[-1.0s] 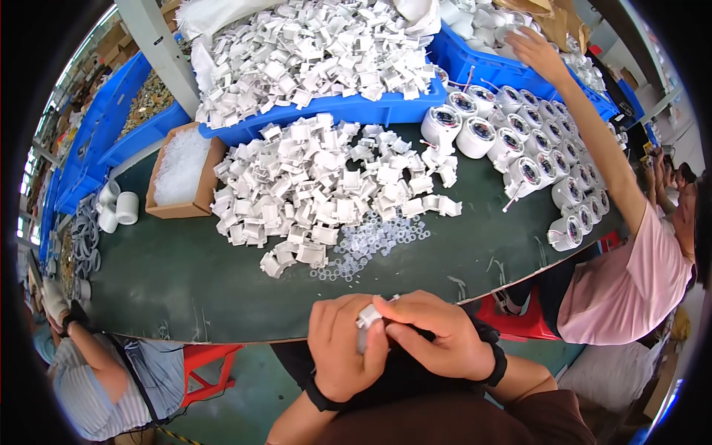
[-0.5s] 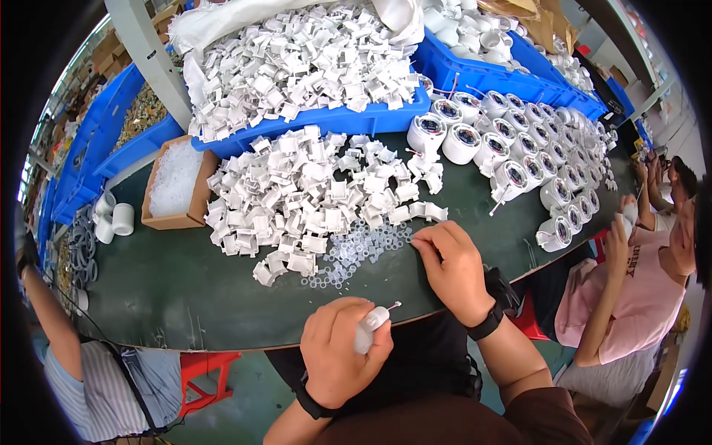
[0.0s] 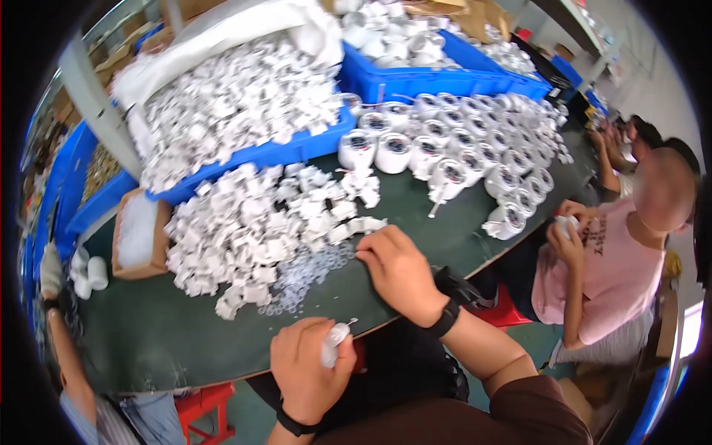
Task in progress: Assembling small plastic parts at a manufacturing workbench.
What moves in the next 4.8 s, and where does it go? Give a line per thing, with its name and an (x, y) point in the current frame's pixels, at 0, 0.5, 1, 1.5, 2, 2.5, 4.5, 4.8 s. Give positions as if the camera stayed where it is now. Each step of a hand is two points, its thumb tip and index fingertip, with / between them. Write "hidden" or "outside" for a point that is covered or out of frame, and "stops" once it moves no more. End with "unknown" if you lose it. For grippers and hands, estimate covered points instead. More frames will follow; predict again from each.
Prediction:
white cylindrical housing with wire: (333, 345) (332, 338) (331, 343) (336, 348) (337, 348) (285, 379) (137, 291) (137, 291)
white cylindrical housing with wire: (447, 180) (447, 180) (447, 180) (447, 180) (447, 180) (447, 180) (346, 349) (340, 345)
left hand: (343, 342)/(331, 328) (330, 344)/(322, 331) (339, 343)/(331, 328) (355, 341)/(343, 325) (360, 338)/(351, 328) (298, 377)/(284, 369) (344, 341)/(340, 329) (335, 335)/(332, 328)
right hand: (365, 253)/(368, 249) (520, 202)/(519, 191) (374, 337)/(363, 328) (368, 338)/(354, 331) (368, 328)/(359, 316) (383, 299)/(380, 293) (374, 293)/(367, 280) (387, 230)/(379, 206)

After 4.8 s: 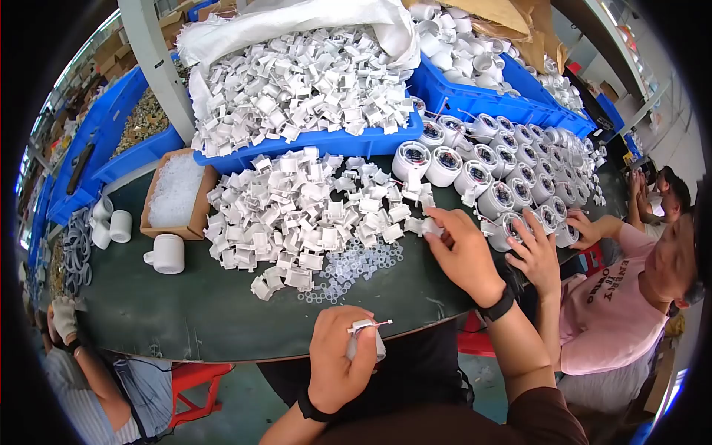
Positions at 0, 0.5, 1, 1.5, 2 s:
small white plastic bracket cover: (432, 228) (390, 321) (380, 327) stops
left hand: (370, 331)/(369, 323) (369, 323)/(369, 307) (368, 331)/(371, 304) (383, 335)/(375, 309) (378, 333)/(374, 312)
right hand: (432, 238)/(429, 214) (395, 337)/(385, 305) (385, 343)/(379, 312) (384, 337)/(384, 312) (410, 269)/(408, 263)

